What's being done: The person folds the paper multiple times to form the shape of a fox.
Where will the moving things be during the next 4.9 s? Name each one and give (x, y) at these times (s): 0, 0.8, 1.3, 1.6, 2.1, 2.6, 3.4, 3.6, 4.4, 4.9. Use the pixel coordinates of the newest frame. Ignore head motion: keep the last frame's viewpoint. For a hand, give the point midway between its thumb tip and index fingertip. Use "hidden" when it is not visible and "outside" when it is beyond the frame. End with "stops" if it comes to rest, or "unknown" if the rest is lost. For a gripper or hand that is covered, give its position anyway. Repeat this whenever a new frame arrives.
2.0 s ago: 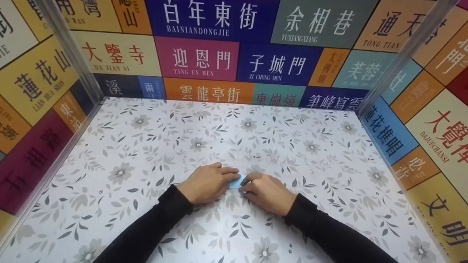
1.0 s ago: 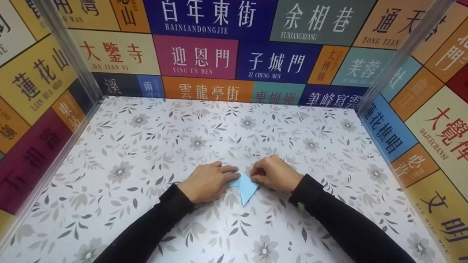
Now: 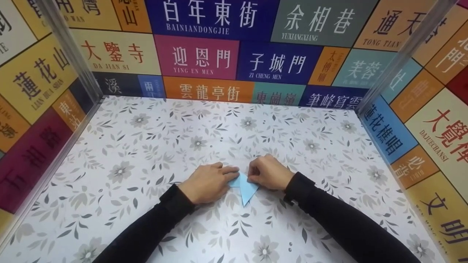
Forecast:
right hand: (254, 176) (253, 176) (250, 171) (247, 169) (251, 169) (254, 174) (264, 179) (264, 180) (259, 176) (254, 174)

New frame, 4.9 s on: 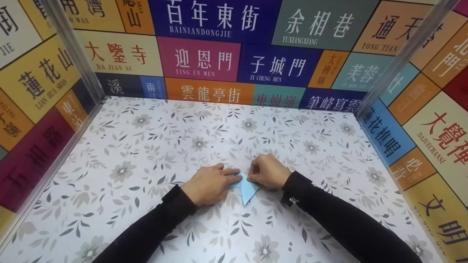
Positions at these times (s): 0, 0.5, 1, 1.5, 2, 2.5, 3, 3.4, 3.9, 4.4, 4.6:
light blue origami paper: (246, 188) (246, 188) (246, 188) (239, 182) (235, 180) (235, 180) (235, 179) (236, 180) (238, 181) stops
left hand: (239, 179) (239, 178) (240, 178) (231, 169) (220, 163) (218, 161) (223, 165) (228, 169) (231, 171) (232, 177) (233, 180)

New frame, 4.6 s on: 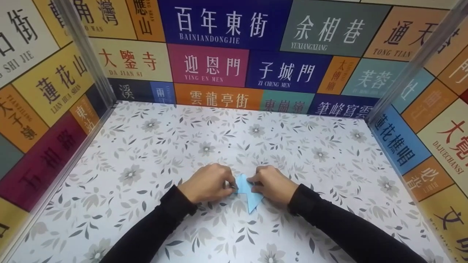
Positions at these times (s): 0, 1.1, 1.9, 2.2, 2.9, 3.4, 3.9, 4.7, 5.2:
left hand: (240, 187) (245, 197) (243, 193) stops
right hand: (254, 181) (255, 181) (255, 181) (255, 181) (255, 182) (254, 182) (253, 182) (252, 181) (248, 171)

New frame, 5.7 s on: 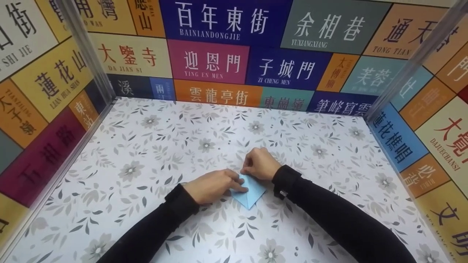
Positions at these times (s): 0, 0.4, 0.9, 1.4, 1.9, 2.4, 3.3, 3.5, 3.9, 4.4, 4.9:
left hand: (242, 189) (242, 189) (242, 189) (244, 185) (243, 175) (241, 177) (236, 183) (232, 185) (228, 186) stops

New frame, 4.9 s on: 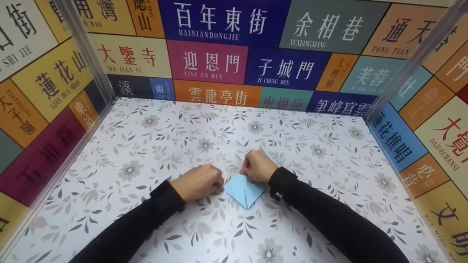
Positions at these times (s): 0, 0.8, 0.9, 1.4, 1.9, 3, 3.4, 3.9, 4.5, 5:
left hand: (226, 187) (248, 193) (248, 193) (249, 193) (248, 193) (248, 194) (247, 192) (243, 181) (242, 177) (242, 177)
right hand: (246, 169) (248, 168) (248, 168) (249, 168) (251, 168) (257, 177) stops

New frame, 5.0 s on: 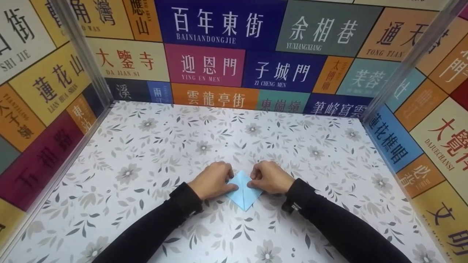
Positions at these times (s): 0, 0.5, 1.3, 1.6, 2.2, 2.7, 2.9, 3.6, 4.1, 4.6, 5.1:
light blue origami paper: (244, 191) (242, 190) (241, 185) (243, 184) (243, 182) (245, 170) (247, 166) (246, 155) (246, 155) (240, 159) (241, 164)
left hand: (240, 179) (237, 178) (234, 175) (236, 173) (239, 171) (231, 164) (225, 162) (213, 154) (208, 148) (205, 142) (205, 139)
right hand: (256, 179) (255, 179) (252, 173) (252, 172) (253, 170) (254, 161) (257, 158) (259, 149) (254, 152) (252, 160) (252, 167)

